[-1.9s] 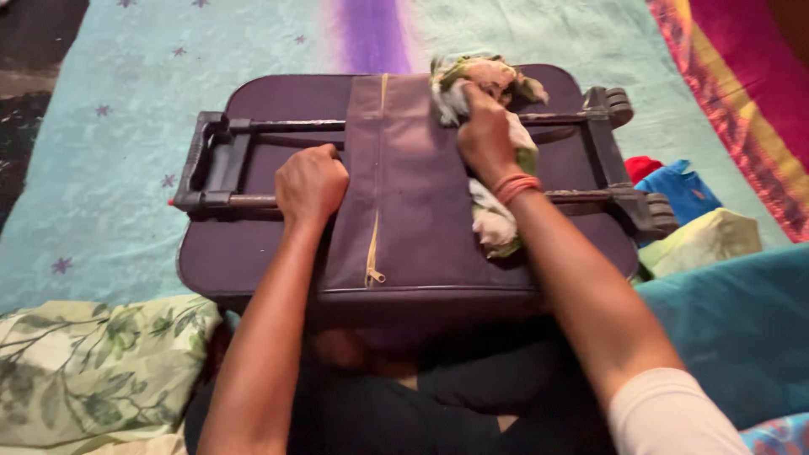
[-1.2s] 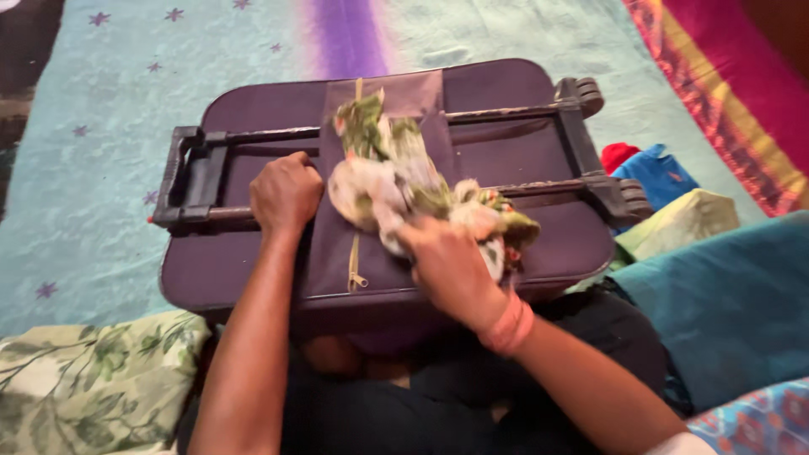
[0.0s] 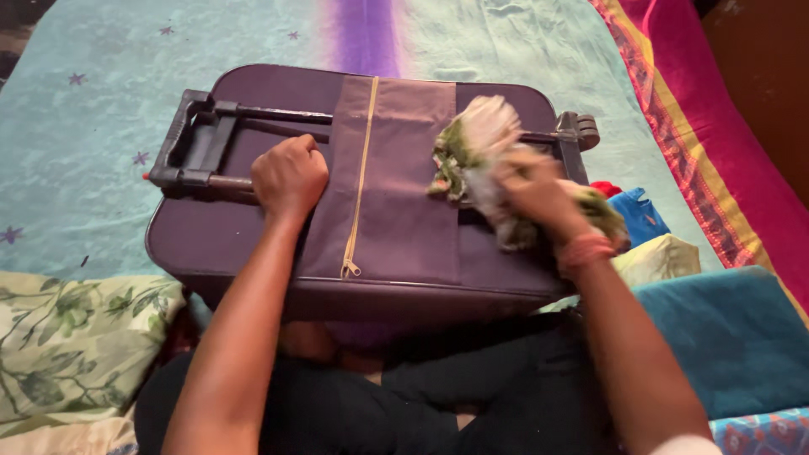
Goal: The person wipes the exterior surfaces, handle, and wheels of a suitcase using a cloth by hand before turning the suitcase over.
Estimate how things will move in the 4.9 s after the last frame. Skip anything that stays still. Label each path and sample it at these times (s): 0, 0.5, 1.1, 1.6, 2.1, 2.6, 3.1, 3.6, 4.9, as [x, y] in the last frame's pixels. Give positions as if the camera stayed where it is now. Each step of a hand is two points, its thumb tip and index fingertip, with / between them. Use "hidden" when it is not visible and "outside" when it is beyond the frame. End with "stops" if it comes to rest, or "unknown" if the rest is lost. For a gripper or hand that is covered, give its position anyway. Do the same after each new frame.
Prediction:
green and white patterned cloth: [506, 174] [529, 173] [516, 182] [519, 223] [524, 225] [510, 242] [422, 260] [548, 209] [458, 226]
left hand: [308, 149]/[312, 154] [313, 152]/[314, 158] [309, 155]/[309, 163] [310, 157]/[312, 165] [321, 175]/[320, 169] [335, 242]/[312, 210] [316, 250]/[308, 210] [324, 242]/[308, 212] [320, 241]/[307, 215]
right hand: [495, 164]/[498, 167] [471, 152]/[490, 120] [513, 178]/[524, 174] [511, 229]/[521, 230] [513, 232]/[525, 225] [509, 259]/[514, 270] [347, 349]/[360, 306] [581, 217]/[588, 217] [460, 249]/[472, 233]

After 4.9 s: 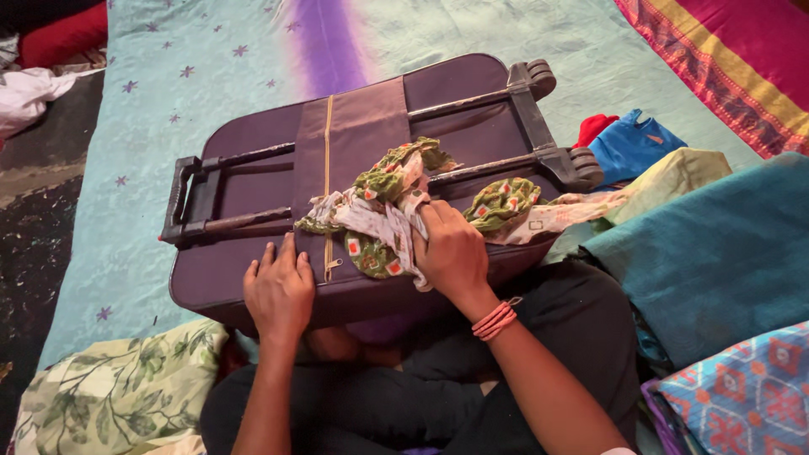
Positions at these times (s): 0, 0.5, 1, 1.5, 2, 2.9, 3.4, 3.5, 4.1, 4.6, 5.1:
green and white patterned cloth: [407, 209] [404, 209] [403, 210] [403, 212] [402, 211] [400, 213] [399, 212] [400, 212] [400, 211] [419, 211] [534, 159]
right hand: [415, 229]/[422, 212] [414, 228]/[421, 215] [413, 228]/[420, 213] [413, 231]/[419, 212] [412, 230]/[418, 214] [412, 233]/[417, 215] [421, 236]/[416, 217] [421, 237]/[415, 216] [413, 232]/[420, 222] [442, 229]/[439, 212] [562, 188]/[582, 167]

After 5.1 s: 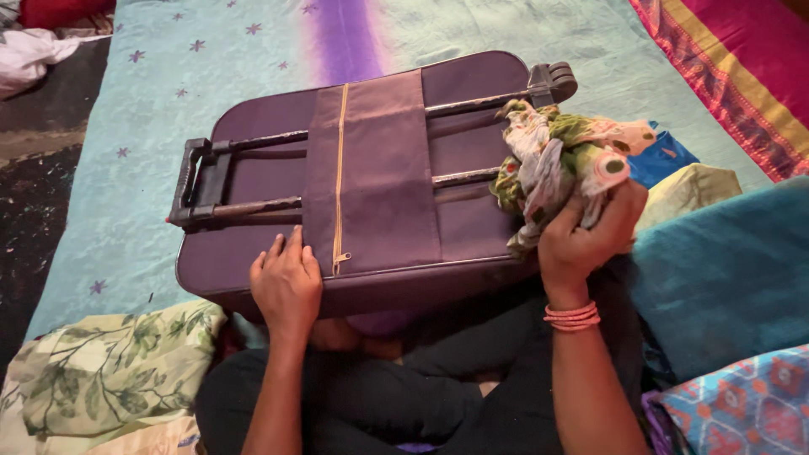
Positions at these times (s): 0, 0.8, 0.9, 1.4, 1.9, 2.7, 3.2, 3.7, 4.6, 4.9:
green and white patterned cloth: [559, 162] [534, 214] [536, 215] [533, 201] [532, 202] [526, 203] [526, 204] [525, 206] [525, 199] [520, 201]
left hand: [307, 248]/[295, 228] [305, 249]/[294, 229] [306, 251]/[294, 229] [302, 253]/[293, 232] [300, 254]/[290, 234] [302, 252]/[291, 232] [303, 250]/[293, 229] [417, 166]/[416, 127] [465, 157]/[449, 167] [505, 160]/[499, 156]
right hand: [585, 193]/[608, 173] [439, 233]/[455, 207] [444, 226]/[459, 210] [451, 202]/[457, 204] [448, 207]/[457, 210] [445, 205]/[456, 206] [439, 206]/[460, 211] [436, 210]/[456, 206] [460, 250]/[456, 204] [440, 254]/[444, 219]

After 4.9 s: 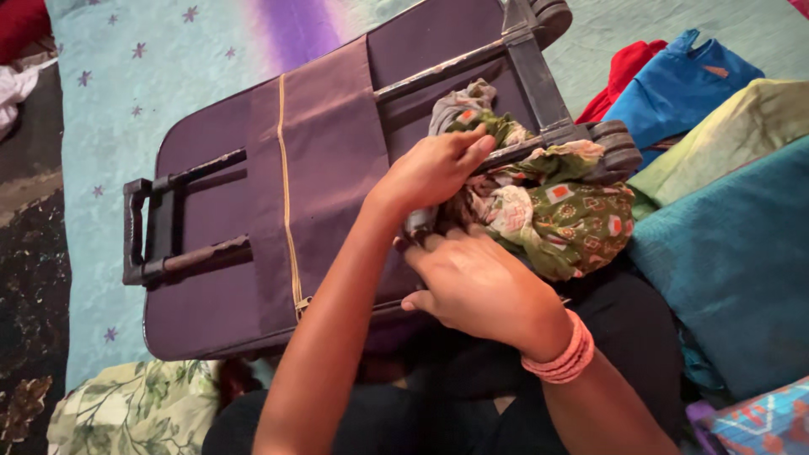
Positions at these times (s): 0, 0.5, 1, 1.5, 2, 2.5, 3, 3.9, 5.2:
green and white patterned cloth: [521, 192] [534, 186] [521, 176] [506, 164] [509, 152] [503, 135] [471, 144] hidden [512, 141]
left hand: [489, 144]/[486, 132] [517, 133]/[532, 99] [463, 123]/[463, 102] [475, 113]/[459, 130] [487, 126]/[476, 96] [465, 94]/[464, 93] [405, 74]/[407, 58] [401, 49]/[396, 30] [513, 198]/[514, 168]
right hand: [410, 306]/[410, 256] [411, 293]/[422, 275] [425, 307]/[430, 281] [451, 276]/[454, 250] [453, 261]/[472, 232] [433, 290]/[434, 241] [429, 283]/[430, 234] [434, 282]/[448, 256] [585, 106]/[588, 99]

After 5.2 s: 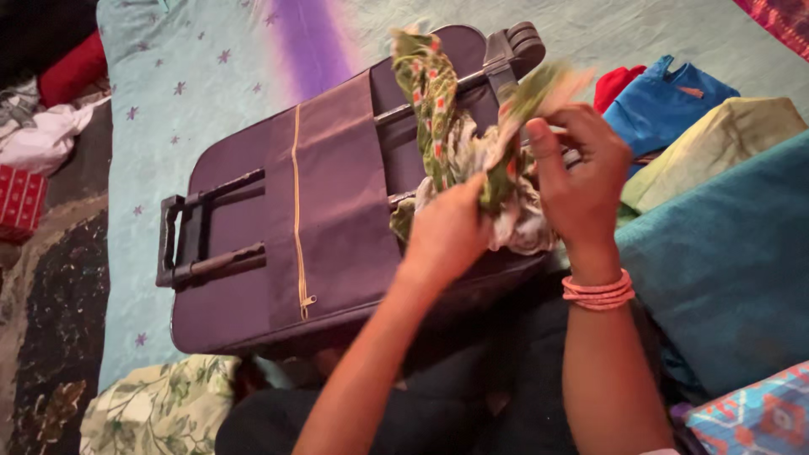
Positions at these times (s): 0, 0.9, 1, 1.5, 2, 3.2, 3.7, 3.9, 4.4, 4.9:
green and white patterned cloth: [478, 152] [381, 228] [382, 233] [477, 167] [338, 231] [211, 300] [239, 278] [234, 278] [193, 306] [230, 270]
left hand: [483, 202]/[485, 177] [233, 271]/[222, 263] [242, 273]/[231, 264] [242, 271]/[232, 266] [230, 278]/[227, 270] [166, 306]/[175, 309] [149, 317]/[152, 314] [149, 319]/[151, 316] [151, 321]/[155, 317] [185, 301]/[177, 292]
right hand: [528, 122]/[534, 116] [353, 269]/[370, 241] [355, 257]/[374, 240] [453, 166]/[492, 150] [334, 268]/[329, 227] [231, 320]/[244, 303] [291, 279]/[278, 257] [280, 274]/[268, 260] [215, 265]/[221, 263] [251, 214]/[254, 218]

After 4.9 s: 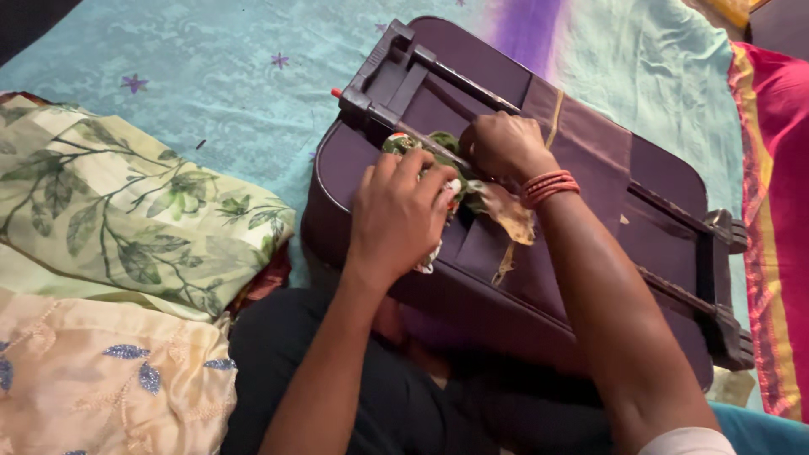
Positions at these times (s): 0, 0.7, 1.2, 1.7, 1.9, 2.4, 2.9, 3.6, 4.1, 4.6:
green and white patterned cloth: [445, 183] [454, 157] [454, 151] [475, 136] [498, 124] [488, 118] [468, 153] [496, 126] hidden hidden
left hand: [452, 193]/[451, 175] [462, 201]/[446, 196] [469, 191]/[462, 167] [434, 180]/[433, 145] [426, 171]/[424, 145] [425, 192]/[421, 170] [421, 183]/[411, 126] [408, 193]/[417, 185] [409, 180]/[424, 137] [416, 183]/[423, 172]
right hand: [479, 151]/[465, 150] [515, 101]/[510, 97] [463, 124]/[463, 112] [531, 59]/[539, 56] [639, 17]/[636, 19] [611, 17]/[625, 4] [483, 122]/[474, 123] [581, 19]/[584, 33] unknown

